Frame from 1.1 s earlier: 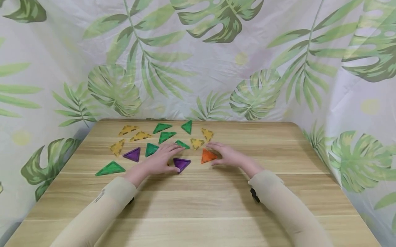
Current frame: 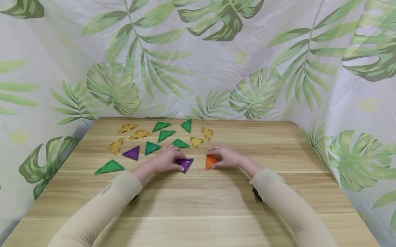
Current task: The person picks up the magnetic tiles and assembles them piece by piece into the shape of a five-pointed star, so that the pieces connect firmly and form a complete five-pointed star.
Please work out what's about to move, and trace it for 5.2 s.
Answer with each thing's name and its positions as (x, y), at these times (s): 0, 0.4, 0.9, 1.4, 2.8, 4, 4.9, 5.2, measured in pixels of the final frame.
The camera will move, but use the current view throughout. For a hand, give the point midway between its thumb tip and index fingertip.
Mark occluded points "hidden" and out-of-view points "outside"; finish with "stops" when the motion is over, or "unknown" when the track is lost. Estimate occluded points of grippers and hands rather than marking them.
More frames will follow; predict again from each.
purple triangle tile: (185, 164) (193, 163) (202, 163) (205, 163) (208, 161) stops
yellow equilateral triangle tile: (197, 142) (197, 142) (197, 142) (197, 142) (196, 143) (196, 162) (200, 164) (200, 164)
left hand: (179, 163) (186, 163) (196, 162) (198, 162) (188, 142) (187, 160) (183, 156) (164, 149)
right hand: (202, 160) (204, 162) (206, 163) (205, 163) (209, 162) stops

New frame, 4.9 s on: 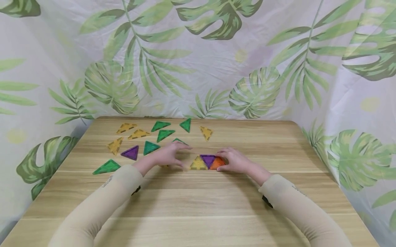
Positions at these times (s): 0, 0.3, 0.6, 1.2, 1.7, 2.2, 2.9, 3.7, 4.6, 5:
teal triangle tile: (150, 148) (150, 148) (150, 148) (150, 148) (151, 148) (151, 145) (166, 149) (189, 168) (198, 175) (198, 176)
left hand: (182, 156) (163, 149) (146, 146) (141, 145) (142, 145) (142, 140) (157, 144) (178, 163) (186, 172) (182, 165)

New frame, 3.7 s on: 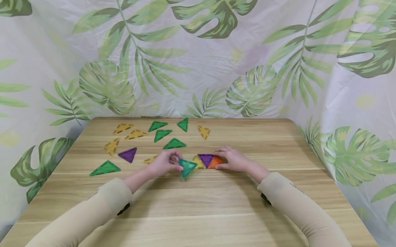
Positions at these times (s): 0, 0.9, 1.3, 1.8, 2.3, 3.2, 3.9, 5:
teal triangle tile: (186, 168) (196, 174) stops
purple triangle tile: (129, 155) (129, 155) (129, 155) (129, 155) (129, 155) (130, 154) (132, 151) (176, 146)
left hand: (176, 163) (184, 171) (180, 164) (151, 146) (128, 149) (127, 151) (132, 150) (168, 143)

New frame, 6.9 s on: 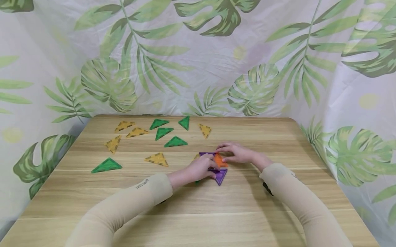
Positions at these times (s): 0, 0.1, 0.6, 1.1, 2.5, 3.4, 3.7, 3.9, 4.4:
purple triangle tile: (209, 155) (209, 155) (210, 158) (218, 156) (240, 148) stops
orange triangle tile: (219, 161) (219, 161) (218, 162) (229, 160) (248, 150) stops
yellow equilateral triangle tile: (197, 157) (197, 157) (199, 162) (209, 160) (228, 153) stops
teal triangle tile: (198, 176) (198, 176) (198, 176) (209, 172) (229, 163) stops
purple triangle tile: (219, 175) (220, 174) (220, 173) (231, 172) (250, 164) hidden hidden hidden hidden
yellow right triangle tile: (158, 159) (158, 159) (158, 159) (158, 159) (168, 159) (173, 159) (173, 160) (173, 160) (176, 158)
yellow right triangle tile: (205, 130) (205, 130) (205, 130) (205, 130) (205, 130) (205, 132) (206, 135) (206, 137) (206, 144)
left hand: (212, 172) (212, 171) (198, 163) (169, 151) (162, 157) (167, 157) stops

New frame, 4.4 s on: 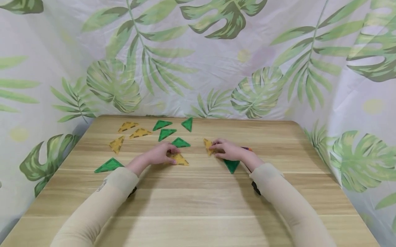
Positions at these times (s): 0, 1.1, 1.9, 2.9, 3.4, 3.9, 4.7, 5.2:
yellow right triangle tile: (179, 159) (187, 158) (198, 150) (203, 150) (207, 144) (209, 138) (212, 134) (215, 134)
yellow right triangle tile: (209, 146) (212, 151) (213, 151) (211, 149) (214, 143) (216, 138) (220, 134) (223, 134)
green right triangle tile: (180, 143) (180, 143) (180, 143) (180, 143) (181, 142) (182, 144) (187, 151) (197, 154)
left hand: (172, 157) (178, 155) (191, 150) (188, 145) (172, 141) (173, 144) (178, 151) (188, 154)
right hand: (205, 151) (203, 149) (203, 148) (203, 147) (207, 141) (209, 136) (212, 132) (215, 132)

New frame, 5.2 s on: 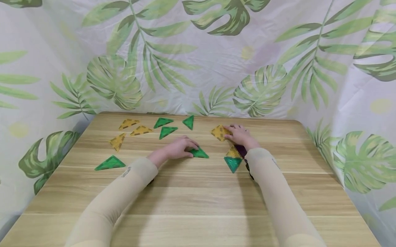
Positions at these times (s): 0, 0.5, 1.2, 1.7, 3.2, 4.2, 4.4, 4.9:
green right triangle tile: (199, 153) (201, 153) (201, 154) (204, 153) (210, 149) stops
green right triangle tile: (189, 122) (189, 122) (189, 122) (188, 124) (188, 143) (199, 148) stops
left hand: (189, 152) (188, 139) (183, 131) (181, 133) (181, 142) (192, 147) (195, 147) (179, 139)

